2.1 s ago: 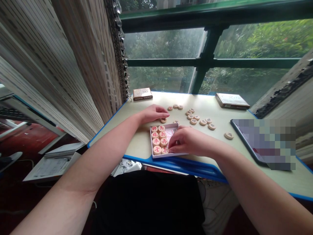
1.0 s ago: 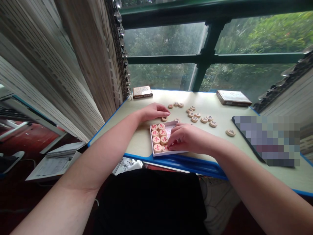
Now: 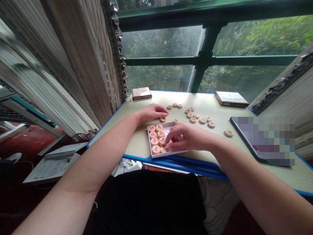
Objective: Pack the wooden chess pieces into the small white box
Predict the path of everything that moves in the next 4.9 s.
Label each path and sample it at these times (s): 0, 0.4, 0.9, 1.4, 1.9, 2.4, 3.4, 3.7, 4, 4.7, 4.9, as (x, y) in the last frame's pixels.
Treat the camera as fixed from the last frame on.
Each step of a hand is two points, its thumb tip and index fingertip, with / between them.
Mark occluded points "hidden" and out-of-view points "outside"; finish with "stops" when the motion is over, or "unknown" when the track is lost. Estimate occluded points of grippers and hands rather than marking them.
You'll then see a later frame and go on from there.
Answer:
round wooden chess piece with red character: (169, 107) (169, 107) (169, 107) (170, 106) (173, 108) (176, 112) (173, 113) (174, 114) (173, 114) (174, 116) (174, 116)
left hand: (170, 116)/(169, 115) (170, 116)/(169, 115) (167, 111)/(166, 111) (170, 108)/(173, 107) (164, 112)/(163, 111) (178, 117)/(177, 114) (174, 118)/(174, 117) stops
right hand: (169, 146)/(166, 145) (164, 143)/(166, 141) (172, 125)/(174, 130) (189, 108)/(186, 109) (213, 98)/(207, 100) (173, 120)/(174, 115) (176, 117)/(173, 114) (176, 114)/(174, 113) (173, 117)/(172, 112) (173, 118)/(171, 115) (173, 119)/(171, 114)

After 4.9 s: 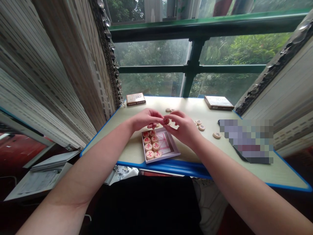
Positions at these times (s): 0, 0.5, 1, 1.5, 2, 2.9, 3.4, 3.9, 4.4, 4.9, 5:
round wooden chess piece with red character: (166, 121) (163, 139) (159, 153) stops
left hand: (165, 122)/(164, 122) (156, 116)/(158, 117) (157, 116)/(158, 119) (158, 118)/(159, 120) (158, 119)/(159, 121) (159, 117)/(158, 119) (163, 126)/(162, 126) (164, 129)/(162, 130) (159, 125)/(161, 122) stops
right hand: (164, 124)/(163, 120) (165, 142)/(162, 138) (161, 154)/(160, 153) (162, 152)/(158, 155) (162, 152)/(159, 153) (179, 119)/(176, 119) (180, 121)/(187, 116) (177, 118)/(182, 112) (180, 118)/(177, 118) (171, 126)/(167, 124) (171, 125)/(169, 124)

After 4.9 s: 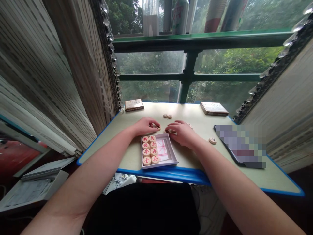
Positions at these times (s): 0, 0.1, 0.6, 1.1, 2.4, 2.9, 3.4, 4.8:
round wooden chess piece with black character: hidden hidden hidden (186, 131) (186, 130) (167, 133) (163, 142) (166, 138)
left hand: (160, 130)/(160, 127) (160, 130)/(160, 127) (160, 131)/(159, 127) (160, 132)/(158, 128) (158, 128)/(157, 128) (158, 134)/(158, 133) (158, 135)/(158, 136) (158, 136)/(157, 135)
right hand: (168, 132)/(165, 130) (169, 131)/(167, 130) (172, 130)/(168, 128) (187, 126)/(185, 123) (181, 131)/(181, 129) (168, 134)/(167, 131) (162, 144)/(159, 139) (165, 139)/(165, 137)

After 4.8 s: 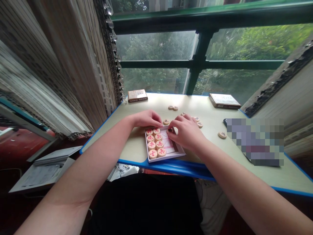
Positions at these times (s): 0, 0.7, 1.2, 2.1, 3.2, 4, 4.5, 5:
round wooden chess piece with black character: (171, 131) (171, 130) (171, 128) (181, 124) (178, 126) stops
left hand: (163, 128)/(162, 127) (166, 124)/(164, 124) (168, 120)/(165, 123) (164, 117)/(164, 119) (164, 118)/(164, 120) (165, 118)/(164, 117) (163, 122)/(165, 117) (162, 118)/(161, 119)
right hand: (170, 131)/(170, 130) (185, 114)/(183, 114) (169, 132)/(169, 128) (178, 126)/(179, 125) (183, 123)/(181, 121) (182, 122)/(181, 123) (218, 116)/(208, 111) (193, 122)/(184, 119)

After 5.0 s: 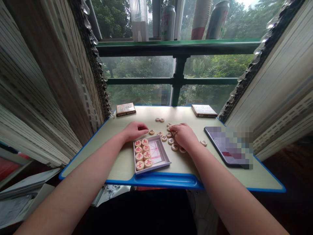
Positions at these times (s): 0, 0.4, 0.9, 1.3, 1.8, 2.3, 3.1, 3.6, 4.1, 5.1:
round wooden chess piece with black character: (170, 129) (170, 129) (170, 125) (165, 128) (158, 145) (157, 142) (161, 139) (157, 141) (159, 139) (155, 142)
left hand: (149, 131)/(148, 132) (149, 132)/(149, 132) (150, 132)/(149, 133) (150, 131)/(149, 132) (151, 132)/(149, 132) (150, 132)/(149, 133) (151, 132)/(149, 133) (150, 132)/(147, 134) (152, 134)/(145, 138) (152, 135)/(146, 139)
right hand: (177, 132)/(169, 130) (169, 129)/(170, 129) (172, 126)/(170, 121) (165, 130)/(165, 128) (155, 149)/(154, 148) (155, 142)/(155, 141) (157, 141)/(157, 140) (155, 142)/(155, 140) (158, 141)/(157, 139) (166, 131)/(162, 131)

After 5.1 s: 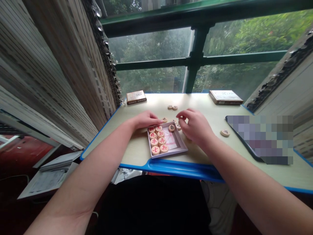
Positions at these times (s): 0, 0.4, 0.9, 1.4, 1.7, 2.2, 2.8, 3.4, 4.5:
round wooden chess piece with black character: (179, 126) (179, 125) (182, 125) (180, 122) (172, 128) stops
left hand: (165, 123)/(158, 128) (167, 123)/(162, 127) (166, 128)/(162, 130) (166, 127)/(162, 130) (166, 127)/(162, 130) (166, 127)/(162, 130) (167, 127)/(163, 129) (165, 117)/(160, 123) (165, 116)/(164, 117)
right hand: (181, 119)/(176, 119) (180, 126)/(175, 124) (180, 126)/(179, 123) (177, 124)/(178, 122) (171, 131)/(168, 127) (173, 132)/(168, 127) (173, 131)/(169, 127) (209, 113)/(204, 112) (191, 126)/(186, 123)

